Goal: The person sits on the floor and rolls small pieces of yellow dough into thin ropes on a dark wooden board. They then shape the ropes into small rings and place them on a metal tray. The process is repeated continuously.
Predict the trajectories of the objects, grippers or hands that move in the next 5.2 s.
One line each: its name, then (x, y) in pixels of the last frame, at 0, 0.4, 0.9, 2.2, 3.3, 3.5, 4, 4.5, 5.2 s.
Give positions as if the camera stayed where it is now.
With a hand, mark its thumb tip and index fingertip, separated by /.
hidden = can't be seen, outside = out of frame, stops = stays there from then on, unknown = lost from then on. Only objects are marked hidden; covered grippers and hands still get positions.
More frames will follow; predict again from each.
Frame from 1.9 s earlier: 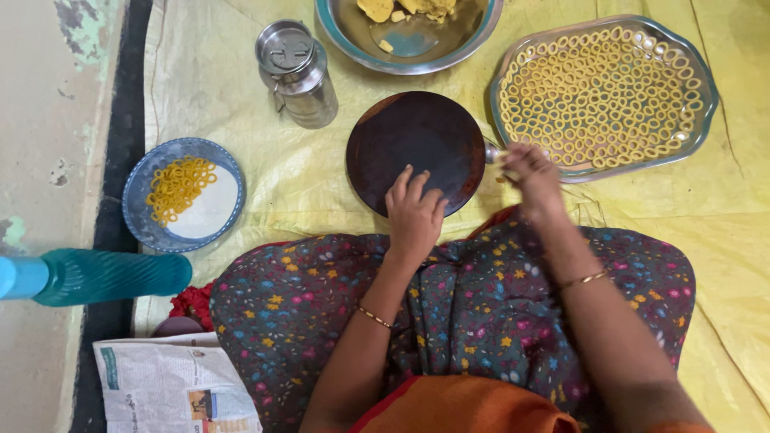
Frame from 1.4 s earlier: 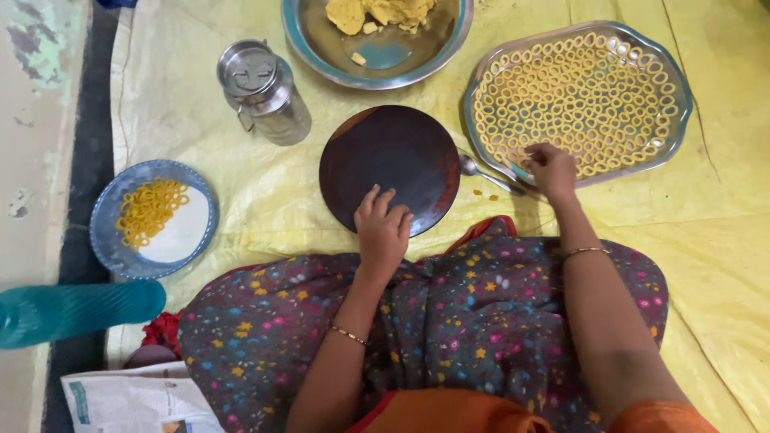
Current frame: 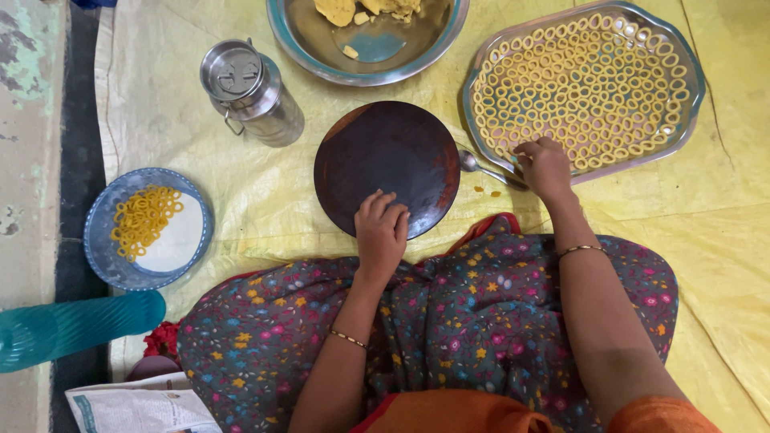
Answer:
small yellow dough piece: (350, 52) (350, 52) (350, 52) (350, 52) (385, 188) (392, 181) hidden hidden hidden
left hand: (405, 214)/(403, 209) (405, 214)/(402, 209) (405, 215)/(402, 210) (372, 185)/(366, 178) (375, 175)/(370, 169) (376, 179)/(367, 167) (418, 161)/(387, 132) (435, 226)/(411, 181) (438, 216)/(416, 170)
right hand: (520, 159)/(517, 153) (513, 164)/(513, 158) (514, 163)/(512, 159) (379, 80)/(389, 76) (399, 194)/(380, 178) (422, 191)/(410, 171) (456, 185)/(457, 179) (450, 176)/(451, 172) (448, 178)/(450, 173)

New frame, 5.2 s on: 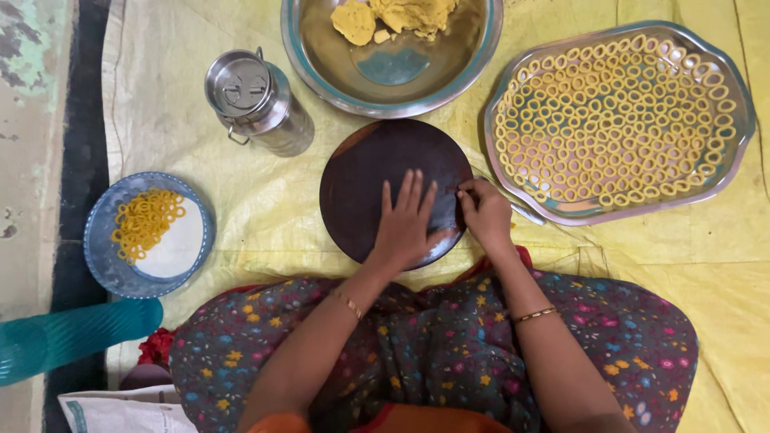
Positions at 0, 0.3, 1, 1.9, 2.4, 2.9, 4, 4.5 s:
small yellow dough piece: hidden hidden (395, 235) (396, 228) hidden hidden (421, 201) (406, 237)
left hand: (449, 232)/(429, 183) (448, 223)/(428, 176) (461, 258)/(441, 207) (465, 252)/(456, 200) (447, 206)/(440, 159) (448, 211)/(425, 164) (437, 174)/(420, 131) (440, 255)/(429, 205)

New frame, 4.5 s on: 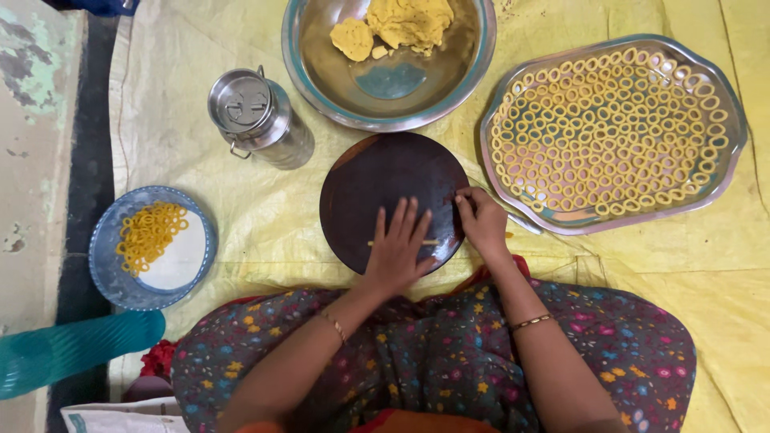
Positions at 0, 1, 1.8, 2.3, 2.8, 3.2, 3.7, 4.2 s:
small yellow dough piece: (403, 243) hidden (380, 230) (399, 251) (387, 216) (396, 250) (377, 228) (412, 223)
left hand: (436, 260)/(425, 211) (438, 220)/(425, 171) (457, 219)/(441, 167) (471, 275)/(467, 227) (471, 193)/(462, 147) (472, 268)/(476, 221) (452, 217)/(443, 171) (455, 206)/(439, 163)
right hand: (459, 196)/(461, 192) (458, 197)/(459, 193) (465, 195)/(463, 191) (483, 185)/(479, 179) (485, 184)/(479, 178) (508, 180)/(502, 176) (503, 181)/(497, 178) (500, 183)/(494, 180)

